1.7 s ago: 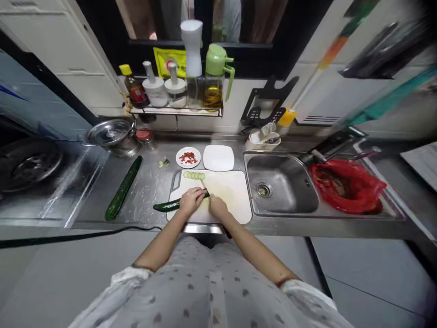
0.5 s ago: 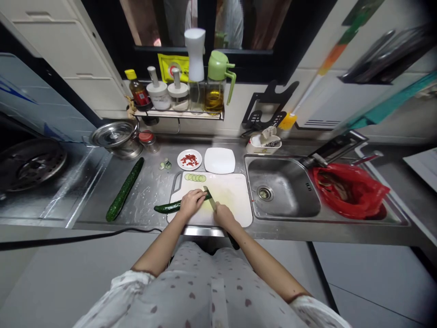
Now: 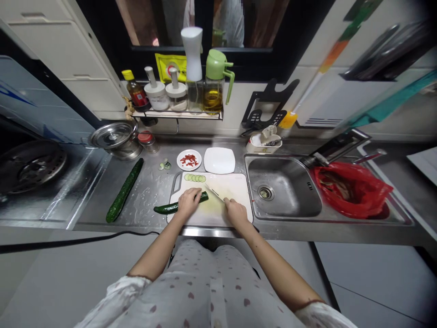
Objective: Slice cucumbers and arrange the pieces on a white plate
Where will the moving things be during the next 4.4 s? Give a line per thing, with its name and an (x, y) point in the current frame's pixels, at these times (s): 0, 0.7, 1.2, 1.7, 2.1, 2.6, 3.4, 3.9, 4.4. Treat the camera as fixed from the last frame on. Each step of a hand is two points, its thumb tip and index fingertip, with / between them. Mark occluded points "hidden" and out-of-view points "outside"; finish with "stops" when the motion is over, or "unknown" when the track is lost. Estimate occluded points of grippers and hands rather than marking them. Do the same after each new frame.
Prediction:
kitchen knife with a black handle: (223, 200) (230, 203) (232, 205) (235, 206) (236, 205) (233, 199) (226, 196) (228, 198) (225, 200)
round cucumber slice: (216, 194) (212, 199) (207, 188) (207, 179) stops
left hand: (200, 193)/(202, 189) (214, 201)/(213, 197) (204, 187)/(204, 187) (202, 178)/(205, 178) (203, 177)/(204, 178) (199, 187)/(199, 188) (202, 195)/(202, 195) (203, 204)/(203, 196) (205, 200)/(205, 192)
right hand: (230, 206)/(226, 204) (231, 205)/(223, 197) (239, 209)/(232, 201) (240, 209)/(233, 202) (240, 208)/(235, 202) (238, 205)/(234, 199) (229, 201)/(227, 197) (231, 204)/(230, 206) (227, 205)/(226, 201)

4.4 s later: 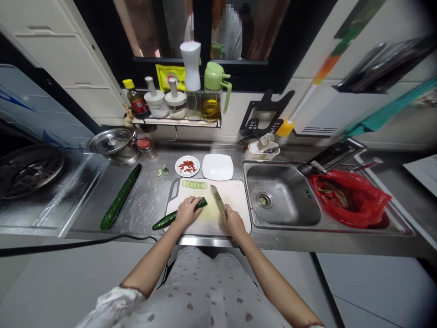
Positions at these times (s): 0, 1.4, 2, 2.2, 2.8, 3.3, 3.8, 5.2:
kitchen knife with a black handle: (223, 208) (212, 206) (212, 206) (211, 207) (210, 203) (212, 210) (209, 205) (210, 209)
right hand: (225, 212)/(224, 209) (218, 216)/(214, 212) (218, 218)/(214, 213) (217, 216)/(213, 211) (214, 213)/(210, 207) (218, 221)/(214, 216) (215, 216)/(211, 210) (217, 220)/(213, 215)

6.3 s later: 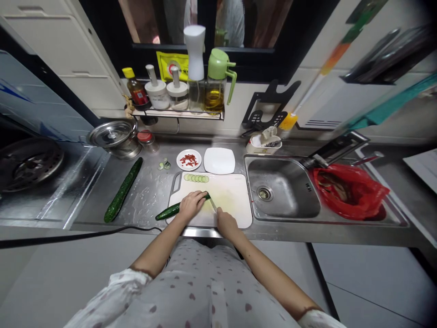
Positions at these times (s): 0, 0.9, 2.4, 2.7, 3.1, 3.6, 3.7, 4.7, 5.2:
kitchen knife with a black handle: (214, 208) (217, 203) (238, 204) (241, 204) (240, 205) (240, 204) (239, 204) (234, 200) (231, 200)
left hand: (204, 199)/(207, 193) (205, 198)/(207, 192) (207, 181)/(207, 180) (206, 180)/(207, 174) (207, 178)/(208, 177) (204, 176)/(203, 175) (202, 177)/(201, 175) (200, 194)/(200, 193) (203, 194)/(203, 192)
right hand: (222, 219)/(218, 215) (223, 209)/(220, 206) (243, 209)/(237, 202) (246, 211)/(241, 203) (245, 211)/(241, 204) (243, 210)/(240, 203) (242, 210)/(239, 203) (236, 204)/(233, 205) (230, 203)/(230, 204)

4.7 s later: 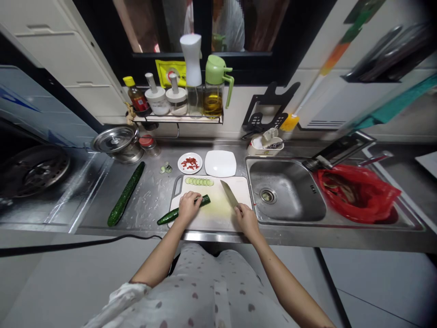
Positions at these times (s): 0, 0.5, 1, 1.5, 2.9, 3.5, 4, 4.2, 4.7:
kitchen knife with a black handle: (235, 203) (233, 204) (217, 204) (215, 203) (216, 207) (213, 203) (213, 205) (213, 203) (215, 207)
right hand: (237, 208)/(235, 209) (231, 207)/(231, 208) (221, 209)/(220, 208) (220, 210)/(218, 208) (222, 218)/(219, 213) (219, 213)/(215, 207) (220, 216)/(216, 210) (219, 214)/(214, 208) (220, 217)/(216, 212)

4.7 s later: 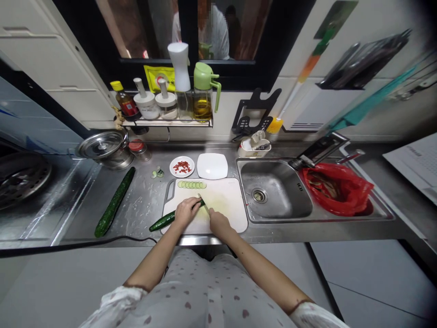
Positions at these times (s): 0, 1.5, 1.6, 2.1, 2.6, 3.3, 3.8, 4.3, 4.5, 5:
kitchen knife with a black handle: (208, 210) (209, 211) (208, 209) (206, 206) (211, 213) (225, 208) (228, 211) (233, 211) stops
round cucumber slice: hidden hidden hidden hidden hidden (211, 199) (213, 201) (208, 186) stops
left hand: (199, 204)/(202, 200) (199, 203)/(202, 199) (199, 203)/(202, 199) (199, 203)/(202, 199) (199, 203)/(201, 199) (198, 195)/(199, 190) (212, 200)/(212, 197) (204, 185)/(205, 184) (204, 184)/(205, 184) (197, 187)/(197, 185)
right hand: (214, 219)/(210, 214) (216, 221)/(211, 216) (215, 219)/(210, 214) (212, 217)/(208, 211) (217, 222)/(214, 218) (229, 212)/(223, 204) (232, 214)/(226, 206) (238, 218)/(231, 209) (238, 217)/(231, 208) (236, 214)/(233, 207)

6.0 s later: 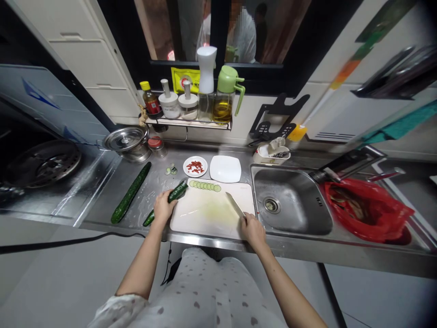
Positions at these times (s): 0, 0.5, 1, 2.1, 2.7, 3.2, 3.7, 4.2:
kitchen knife with a black handle: (240, 211) (240, 211) (241, 212) (240, 212) (240, 212) (239, 211) (225, 219) (221, 219)
round cucumber slice: (218, 189) (218, 189) (218, 189) (218, 189) (210, 204) (206, 203) stops
left hand: (175, 199)/(173, 189) (168, 192)/(163, 185) (170, 193)/(162, 185) (217, 190)/(217, 186) (207, 205)/(210, 207) (206, 208)/(206, 201) stops
right hand: (244, 218)/(242, 215) (244, 217)/(243, 215) (245, 218)/(244, 211) (243, 220)/(242, 218) (243, 219)/(242, 218) (243, 219)/(241, 218) (231, 227)/(227, 226) (229, 228)/(225, 225)

